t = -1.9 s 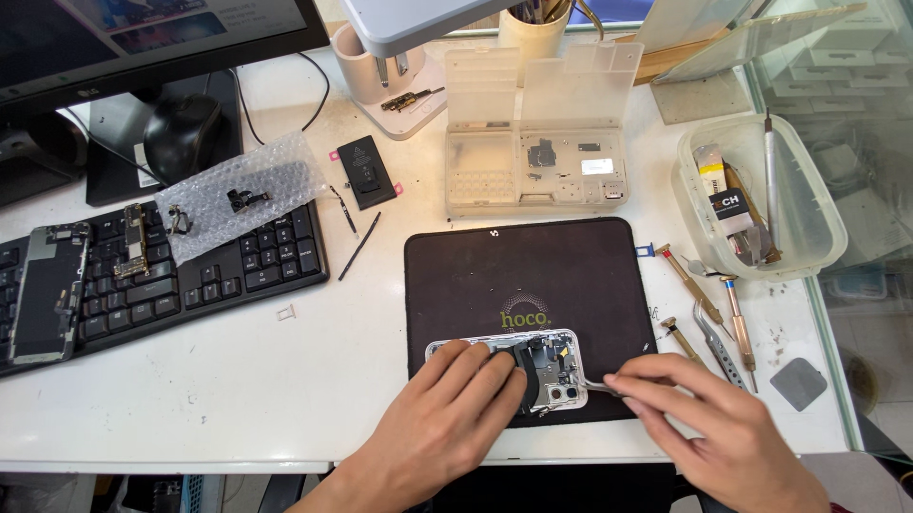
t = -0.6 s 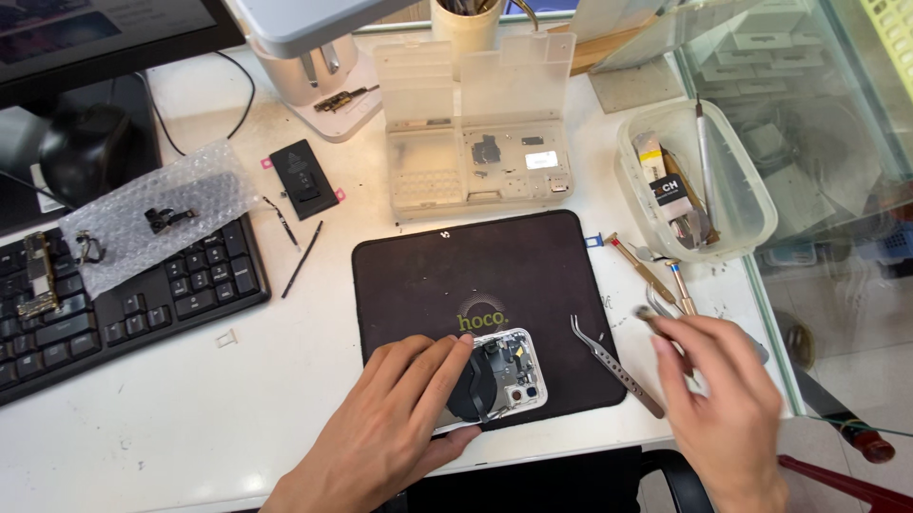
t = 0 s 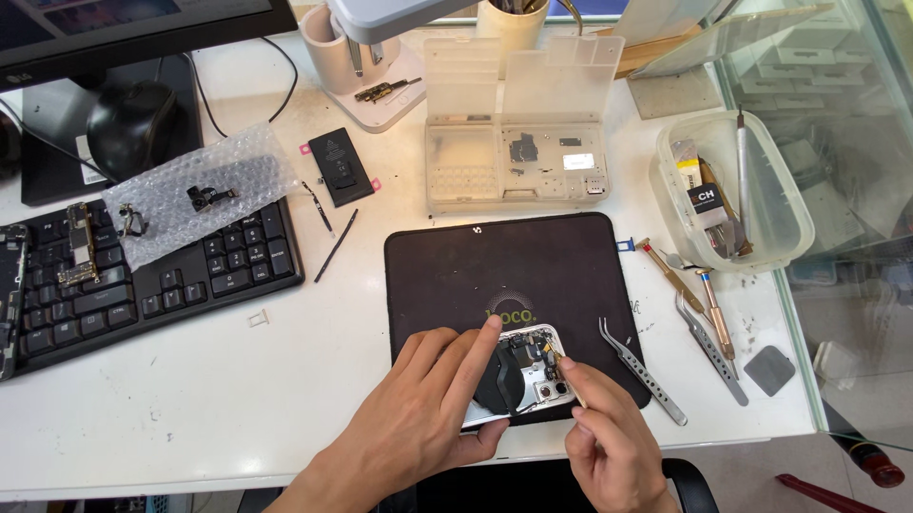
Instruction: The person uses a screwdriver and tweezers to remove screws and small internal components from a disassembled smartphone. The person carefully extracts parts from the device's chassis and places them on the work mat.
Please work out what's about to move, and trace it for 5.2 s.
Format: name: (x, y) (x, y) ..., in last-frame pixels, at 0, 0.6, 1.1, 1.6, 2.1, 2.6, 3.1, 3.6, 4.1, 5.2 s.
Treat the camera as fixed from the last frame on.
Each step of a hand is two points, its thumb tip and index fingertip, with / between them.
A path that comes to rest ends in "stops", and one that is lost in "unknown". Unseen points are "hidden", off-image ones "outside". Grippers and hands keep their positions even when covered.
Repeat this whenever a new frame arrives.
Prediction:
left hand: (497, 427)/(487, 318) (500, 430)/(486, 317) (501, 428)/(489, 319) (499, 432)/(492, 321) (493, 429)/(488, 342) stops
right hand: (583, 404)/(591, 401) (564, 402)/(563, 393) (550, 415)/(546, 388) (554, 403)/(549, 380) (550, 408)/(545, 383) (566, 397)/(556, 374) (561, 400)/(547, 378) (560, 403)/(542, 376) (560, 411)/(549, 379) (557, 417)/(543, 382)

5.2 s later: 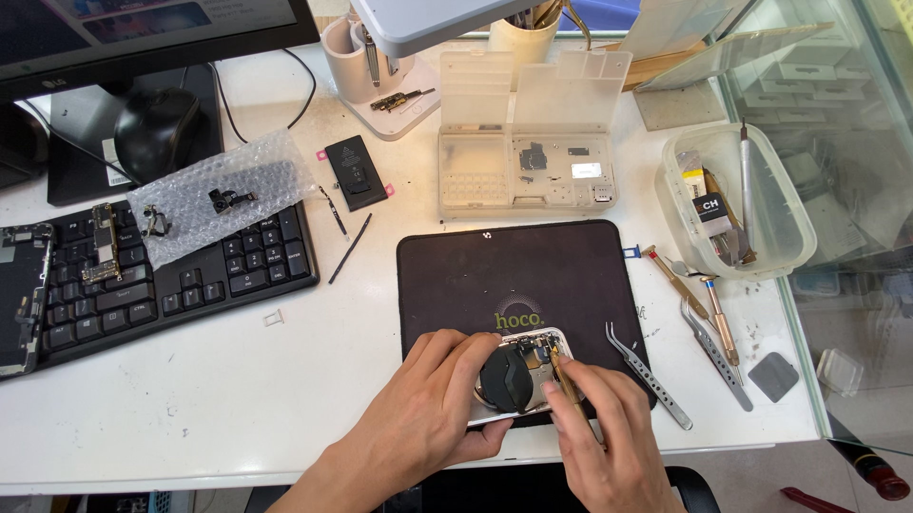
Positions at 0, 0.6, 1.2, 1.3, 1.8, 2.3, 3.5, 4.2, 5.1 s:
brass screwdriver with black cap: (571, 392) (572, 384) (618, 369) (609, 371) (623, 363) stops
left hand: (501, 427)/(492, 337) (497, 430)/(488, 340) (503, 437)/(489, 332) (508, 427)/(502, 339) (491, 327)/(471, 319) (464, 273)/(447, 261) (470, 296)/(473, 286) (455, 304)/(463, 278) (512, 356)/(493, 360)
right hand: (565, 415)/(552, 379) (586, 410)/(583, 384) (657, 361)/(630, 334) (648, 366)/(624, 336) (651, 364)/(639, 332) (659, 359)/(650, 326) (651, 361)/(645, 328) stops

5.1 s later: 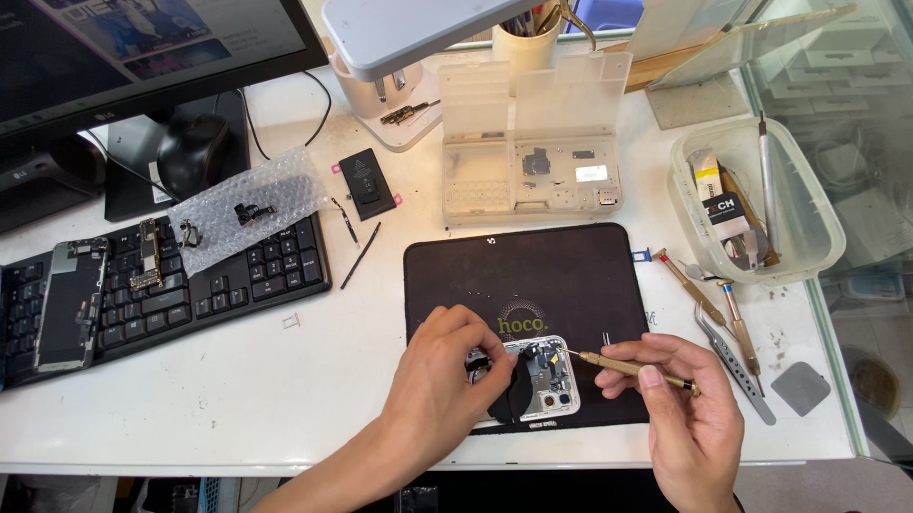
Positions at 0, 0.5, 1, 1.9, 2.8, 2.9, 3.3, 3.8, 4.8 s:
brass screwdriver with black cap: (633, 370) (632, 368) (623, 367) (602, 365) (590, 363) (584, 369) (571, 320) (595, 333) (596, 350)
left hand: (509, 360)/(492, 364) (533, 386)/(519, 336) (544, 443)/(533, 333) (540, 434)/(534, 340) (539, 442)/(530, 341) stops
right hand: (650, 370)/(647, 335) (649, 368)/(646, 333) (627, 374)/(629, 333) (592, 367)/(614, 334) (582, 366)/(594, 332) (575, 371)/(576, 340) (574, 319)/(569, 272) (604, 331)/(613, 283) (605, 353)/(614, 321)

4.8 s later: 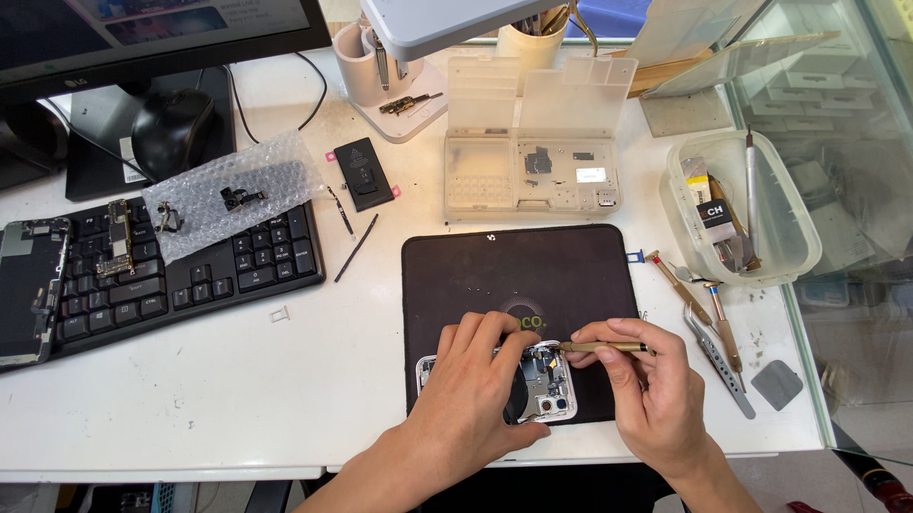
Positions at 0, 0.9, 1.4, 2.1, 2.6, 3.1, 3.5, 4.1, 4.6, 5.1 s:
white smartphone chassis: (496, 386) (496, 391) (499, 385) (497, 393) (497, 393) (497, 393) (497, 393) (502, 404) (508, 407) (523, 437)
brass screwdriver with black cap: (599, 346) (589, 334) (620, 330) (630, 329) (635, 330) (628, 383) (602, 369) (605, 408) (619, 442) (646, 440)
black wireless charging coil with flex cable: (514, 393) (514, 393) (506, 390) (494, 387) (384, 407) (219, 360) (233, 358) stops
left hand: (538, 441)/(530, 343) (543, 442)/(526, 337) (523, 390)/(504, 362) (523, 383)/(518, 353) (386, 381)/(383, 341) (244, 351)/(226, 312) (497, 460)/(474, 354) (519, 430)/(500, 359) (521, 393)/(501, 384) (531, 413)/(511, 391)
right hand: (607, 349)/(618, 318) (597, 333)/(601, 293) (631, 327)/(642, 285) (645, 324)/(660, 285) (648, 325)/(667, 285) (616, 362)/(598, 311) (569, 366)/(570, 333) (577, 391)/(580, 369) (590, 407)/(594, 392) (605, 413)/(608, 400)

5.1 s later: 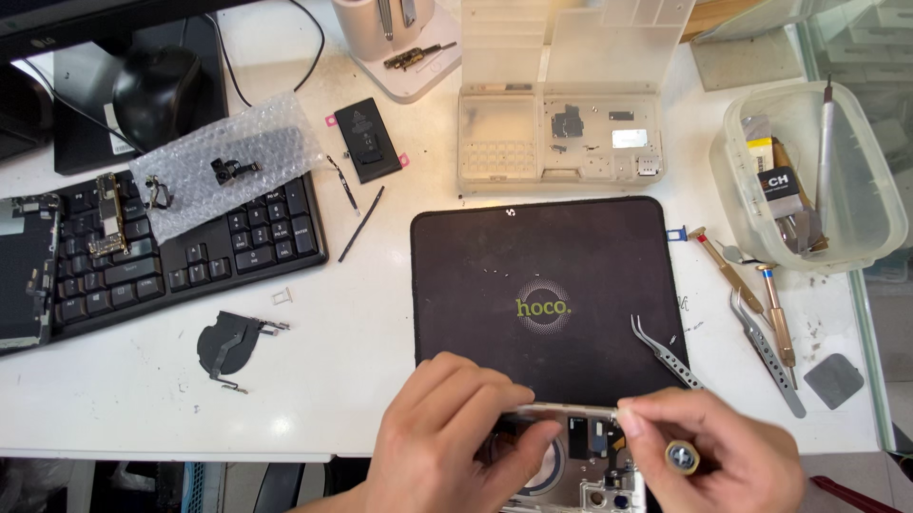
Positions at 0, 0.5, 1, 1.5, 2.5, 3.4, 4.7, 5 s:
white smartphone chassis: (536, 459) (533, 440) (536, 433) (536, 434) (527, 458) (520, 451) (513, 426) (515, 433)
brass screwdriver with black cap: (679, 452) (684, 369) (679, 352) (681, 349) (690, 400) (671, 427) (561, 407) (562, 407)
left hand: (547, 427)/(524, 403) (541, 360)/(515, 395) (536, 349)/(515, 388) (536, 361)/(541, 377) (539, 402)/(544, 397) (527, 414)/(541, 402) (532, 377)/(534, 373) (532, 380)/(536, 375)
right hand: (632, 417)/(637, 403) (627, 370)/(631, 375) (628, 359)/(632, 369) (631, 364)/(637, 373) (638, 414)/(650, 408) (630, 419)/(638, 414) (557, 406)/(557, 371) (563, 408)/(555, 369)

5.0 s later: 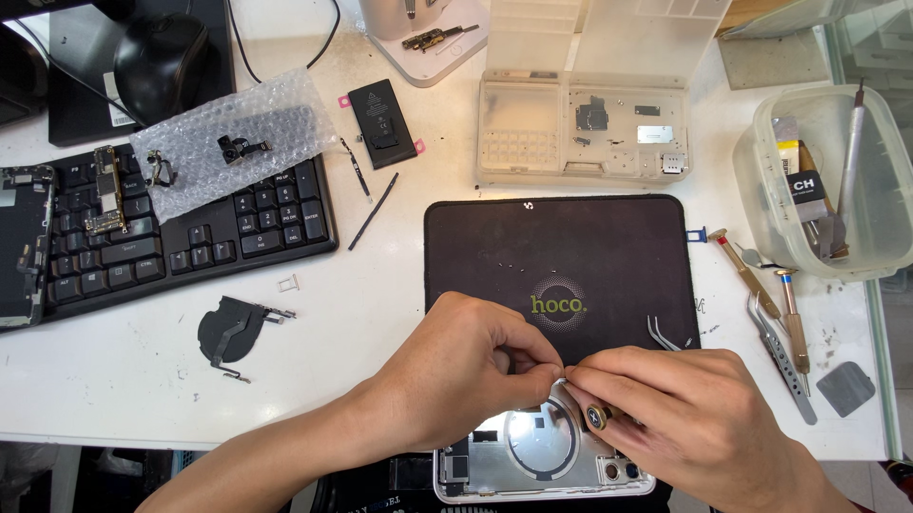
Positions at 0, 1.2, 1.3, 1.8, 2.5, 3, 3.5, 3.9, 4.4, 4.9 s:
white smartphone chassis: (542, 439) (531, 402) (528, 400) (533, 393) (533, 389) (539, 392) (542, 399) (536, 395) (534, 383) (539, 386)
curved perforated metal tweezers: (668, 343) (668, 343) (668, 343) (668, 343) (668, 343) (692, 374) (637, 397) (693, 408) (747, 356) (735, 370)
brass screwdriver with black cap: (603, 418) (658, 434) (654, 436) (801, 376) (780, 336) stops
left hand: (554, 381)/(556, 376) (530, 473)/(545, 356) (518, 471)/(548, 351) (533, 456)/(537, 341) (532, 451)/(536, 346) (540, 454)/(539, 353) (544, 462)/(540, 362) (540, 452)/(538, 359) (533, 443)/(537, 345) (544, 447)/(538, 353)
right hand: (582, 410)/(578, 371) (584, 454)/(596, 349) (578, 451)/(592, 345) (732, 368)/(739, 333) (831, 323)/(843, 300) (676, 379)/(688, 345) (600, 403)/(597, 372) (665, 417)/(648, 390) (717, 346)/(742, 315) (779, 332)/(785, 314)

